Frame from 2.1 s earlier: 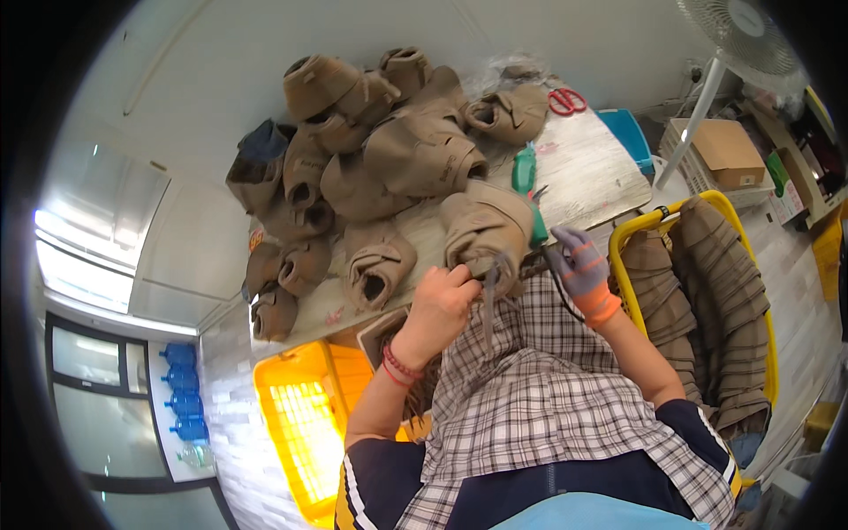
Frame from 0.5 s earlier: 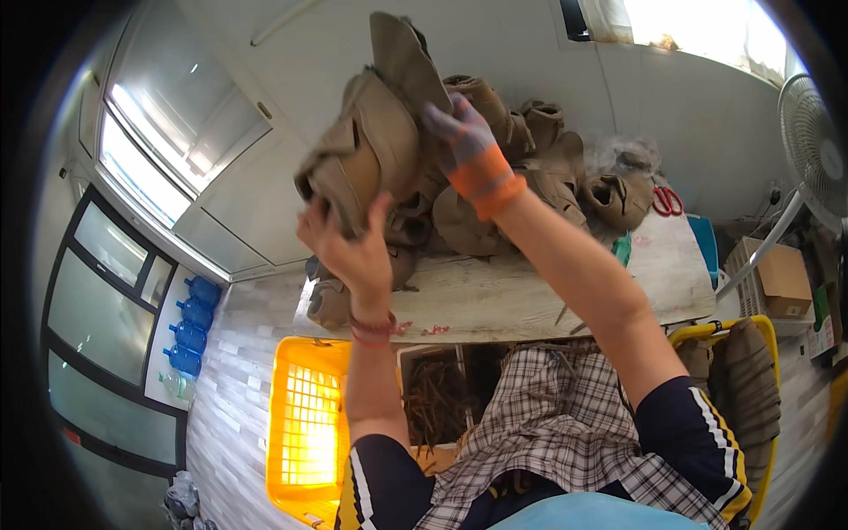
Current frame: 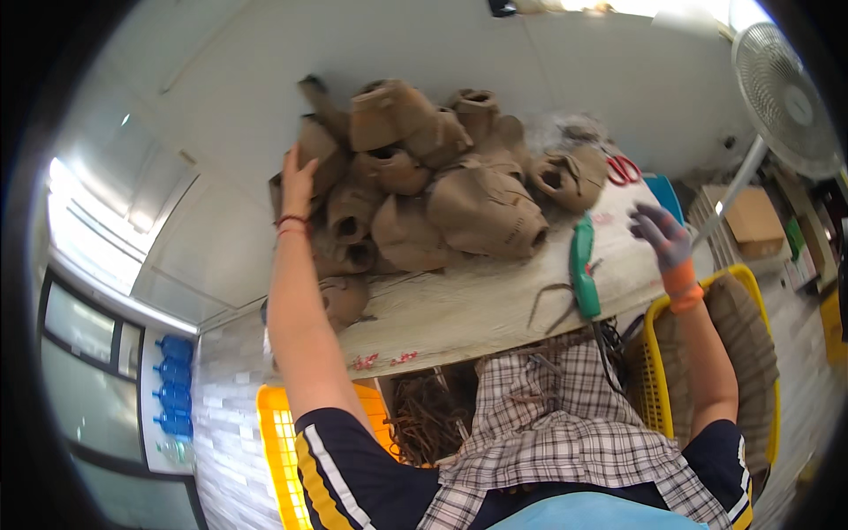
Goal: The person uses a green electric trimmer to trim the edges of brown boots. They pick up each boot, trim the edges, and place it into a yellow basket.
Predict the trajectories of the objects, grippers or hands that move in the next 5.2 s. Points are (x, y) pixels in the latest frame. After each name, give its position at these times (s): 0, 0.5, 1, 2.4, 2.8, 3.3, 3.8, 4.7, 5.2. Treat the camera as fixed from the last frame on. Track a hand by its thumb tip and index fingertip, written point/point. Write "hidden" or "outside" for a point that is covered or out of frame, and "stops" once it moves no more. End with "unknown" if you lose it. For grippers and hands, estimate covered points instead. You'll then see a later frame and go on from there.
green electric trimmer: (583, 265) (583, 265) (583, 265) (583, 265) (583, 265) (583, 265) (569, 271) (544, 280) (592, 328)
brown boot upper: (319, 148) (296, 177) (320, 177) (314, 173) stops
brown boot upper: (325, 106) hidden hidden hidden hidden (321, 143) stops
stack of nested brown boot uppers: (742, 331) (742, 331) (754, 339) (735, 332) (727, 352) (685, 286) (592, 257) (628, 239) (628, 239)
brown boot upper: hidden hidden hidden hidden hidden hidden (553, 247) (447, 307) (430, 316)
brown boot upper: hidden hidden hidden hidden hidden hidden (526, 272) (443, 333) (415, 345)
brown boot upper: hidden hidden hidden hidden hidden hidden (492, 303) (437, 370) (399, 383)
left hand: (312, 159)/(296, 144) (292, 177)/(261, 181) (377, 211)/(366, 198) (720, 281)/(705, 261) (700, 337)/(699, 324) (624, 341)/(622, 324) (497, 333)/(488, 306) (414, 382)/(413, 357) (351, 389)/(361, 373)
right hand: (643, 219)/(638, 205) (734, 454)/(733, 454) (768, 449)/(760, 451) (749, 365)/(743, 366) (729, 408)/(728, 400) (736, 304)/(747, 270) (649, 265)/(662, 254) (545, 318)/(560, 280) (591, 345)/(601, 327)

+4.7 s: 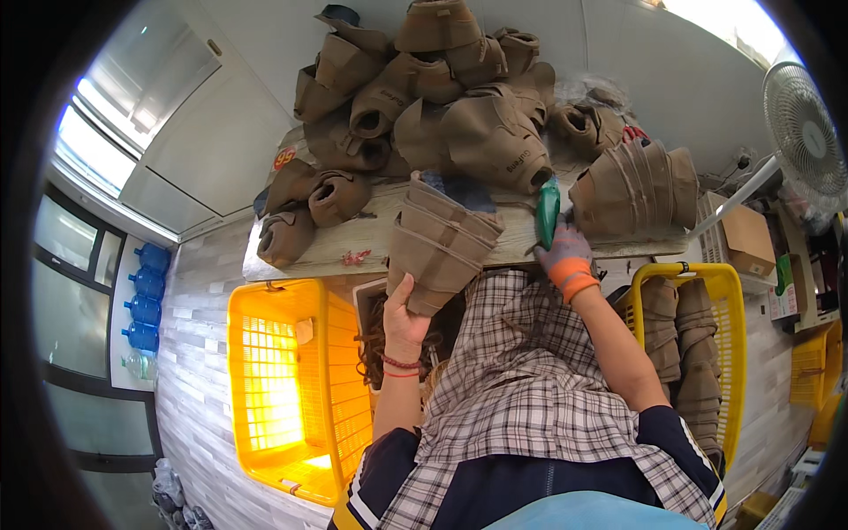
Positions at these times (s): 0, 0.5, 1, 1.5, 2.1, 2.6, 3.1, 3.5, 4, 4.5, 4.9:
green electric trimmer: (547, 212) (590, 262) (581, 275) (581, 284) (580, 292) (554, 288) (540, 272) (542, 258) (558, 234) (670, 198) (670, 214)
brown boot upper: (453, 209) (437, 215) (462, 229) (477, 231) (492, 229) (450, 197) (431, 170) (426, 145) (446, 122) (554, 70) (637, 76)
brown boot upper: (444, 235) (413, 242) (428, 257) (441, 260) (449, 260) (422, 259) (409, 229) (405, 201) (420, 174) (482, 99) (567, 76)
brown boot upper: (431, 272) (390, 278) (397, 298) (407, 299) (415, 306) (406, 309) (394, 288) (398, 276) (414, 267) (436, 151) (537, 75)
left hand: (406, 278)/(407, 255) (338, 277)/(352, 262) (347, 292)/(363, 274) (357, 291)/(376, 273) (359, 293)/(384, 271) (390, 334)/(374, 296) (431, 334)/(412, 313) (448, 323)/(424, 301) (441, 328)/(448, 309) (443, 219)/(448, 196) (531, 100)/(525, 95)
right hand: (540, 249)/(562, 216) (585, 279)/(595, 267) (586, 307)/(604, 269) (587, 312)/(604, 276) (579, 319)/(600, 275) (556, 325)/(569, 280) (540, 317)/(551, 274) (541, 306)/(554, 260) (557, 290)/(567, 250) (657, 230)/(656, 226) (659, 240)/(659, 240)

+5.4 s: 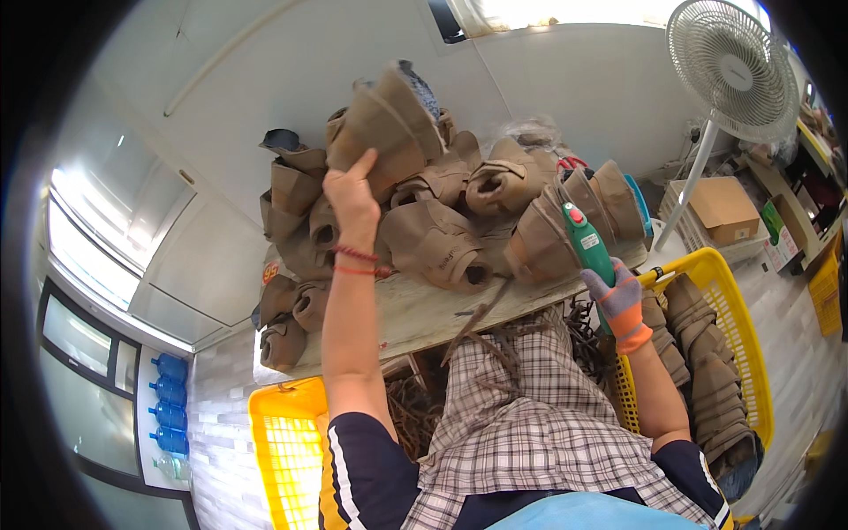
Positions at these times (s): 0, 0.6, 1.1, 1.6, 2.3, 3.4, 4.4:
green electric trimmer: (588, 249) (536, 292) (525, 308) (499, 313) (488, 290) (619, 220) (540, 301)
brown boot upper: (401, 113) (387, 237) (409, 258) (391, 250) (391, 226) (485, 136) (494, 176)
brown boot upper: (372, 139) (347, 281) (365, 297) (359, 313) (364, 302) (456, 140) (390, 257)
left hand: (372, 154)/(370, 151) (298, 273)/(312, 257) (320, 291)/(334, 276) (326, 326)/(327, 295) (398, 351)/(392, 334) (447, 162)/(444, 161) (333, 256)/(349, 242)
right hand: (584, 275)/(595, 265) (548, 320)/(565, 276) (540, 333)/(554, 290) (510, 347)/(521, 300) (493, 340)/(505, 290) (615, 248)/(614, 252) (552, 326)/(570, 282)

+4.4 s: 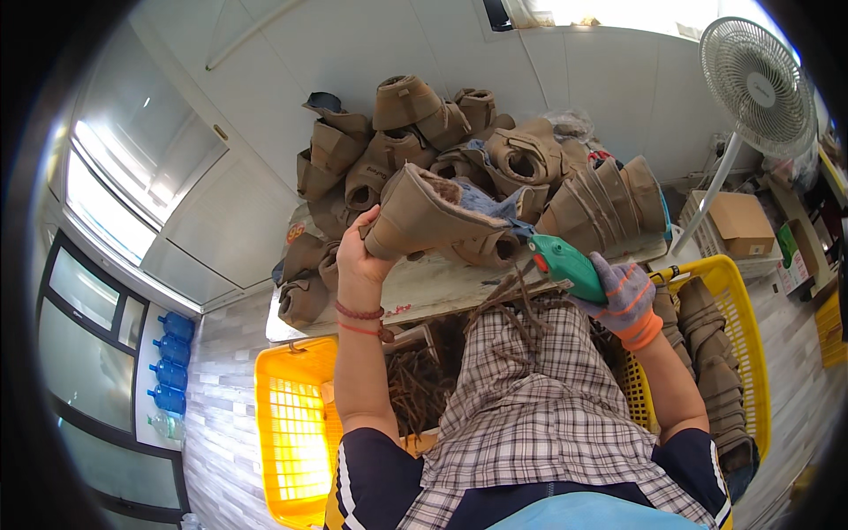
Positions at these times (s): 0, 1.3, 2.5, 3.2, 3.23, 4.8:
green electric trimmer: (568, 269) (538, 266) (595, 201) (685, 265) (687, 269) (573, 297)
brown boot upper: (427, 216) (449, 204) (468, 185) (455, 144) stops
brown boot upper: hidden hidden (562, 226) (562, 226) (562, 226) (439, 253)
left hand: (371, 209)/(388, 197) (408, 239)/(409, 206) (456, 252)/(456, 226) (458, 200)/(450, 189) (462, 204)/(453, 194) (377, 259)/(395, 250)
right hand: (577, 296)/(598, 252) (541, 306)/(555, 255) (594, 237)/(598, 224) (680, 287)/(679, 285) (682, 289)/(680, 287) (582, 322)/(597, 283)

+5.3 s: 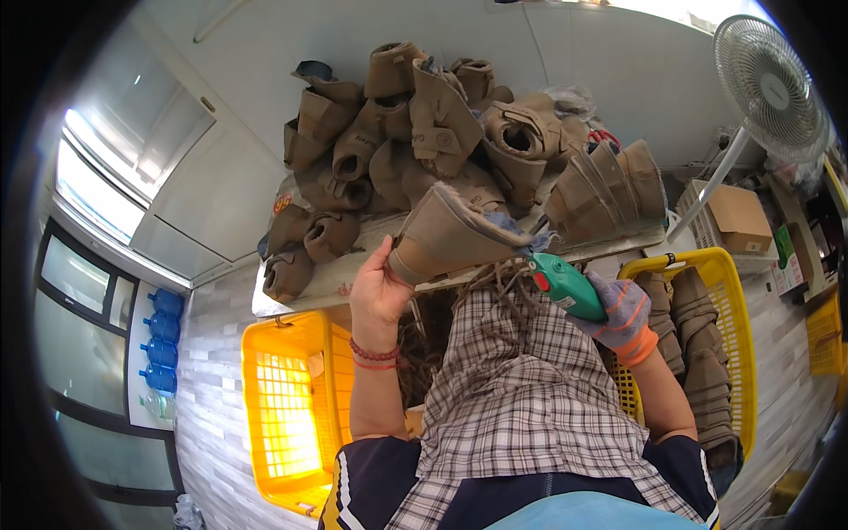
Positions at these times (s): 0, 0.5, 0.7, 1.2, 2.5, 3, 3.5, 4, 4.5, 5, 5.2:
green electric trimmer: (567, 288) (557, 284) (549, 276) (534, 263) (624, 246) (668, 272) (653, 274) (583, 284) (559, 289) (545, 284) (535, 282)
brown boot upper: (453, 236) (444, 216) (438, 210) (415, 207) (299, 199) (299, 209) stops
brown boot upper: (568, 208) (568, 208) (568, 208) (568, 208) (568, 208) (576, 203) (561, 197) (442, 214) (440, 226) (441, 231) (428, 224)
left hand: (383, 238)/(403, 228) (399, 271)/(396, 227) (417, 289)/(404, 245) (440, 297)/(440, 278) (294, 219)/(287, 209) (564, 225)/(559, 219) (542, 212)/(537, 190) (381, 206)/(404, 200) (377, 222)/(401, 215) (377, 236)/(395, 217) (381, 258)/(383, 226)
right hand: (573, 311)/(593, 272) (561, 316)/(580, 270) (552, 318)/(568, 268) (536, 313)/(549, 260) (621, 280)/(623, 270) (661, 296)/(663, 291) (643, 301)/(653, 286) (587, 312)/(608, 274) (570, 314)/(585, 273) (556, 310)/(572, 267) (545, 314)/(561, 266)

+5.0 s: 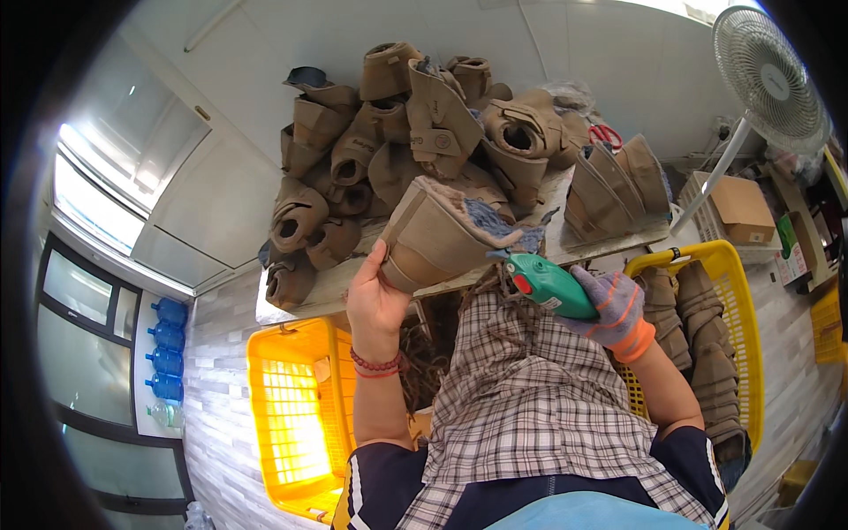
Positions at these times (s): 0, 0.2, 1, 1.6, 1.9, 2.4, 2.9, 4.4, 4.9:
green electric trimmer: (551, 286) (541, 285) (526, 260) (535, 236) (549, 260) (592, 283) (633, 292) (644, 292) (632, 285)
brown boot upper: (444, 236) (431, 230) (406, 216) (445, 240) (414, 247) (397, 247) stops
brown boot upper: (591, 205) (591, 205) (591, 205) (591, 205) (591, 205) (591, 205) (591, 205) (580, 199) (574, 182)
bunch of brown trimmed strips: (497, 289) (497, 289) (497, 289) (497, 289) (497, 289) (497, 289) (531, 257) hidden hidden
left hand: (379, 242)/(397, 223) (383, 266)/(385, 232) (440, 302)/(442, 285) (454, 329)/(466, 309) (441, 319)/(441, 303) (401, 283)/(404, 270) (529, 281)/(520, 250) (556, 241)/(554, 230) (544, 225)/(550, 220)
right hand: (563, 312)/(579, 268) (552, 317)/(567, 269) (531, 310)/(540, 258) (544, 278)/(549, 245) (555, 301)/(564, 264) (592, 317)/(604, 289) (627, 323)/(638, 306) (636, 319)/(650, 302) (622, 307)/(641, 293)

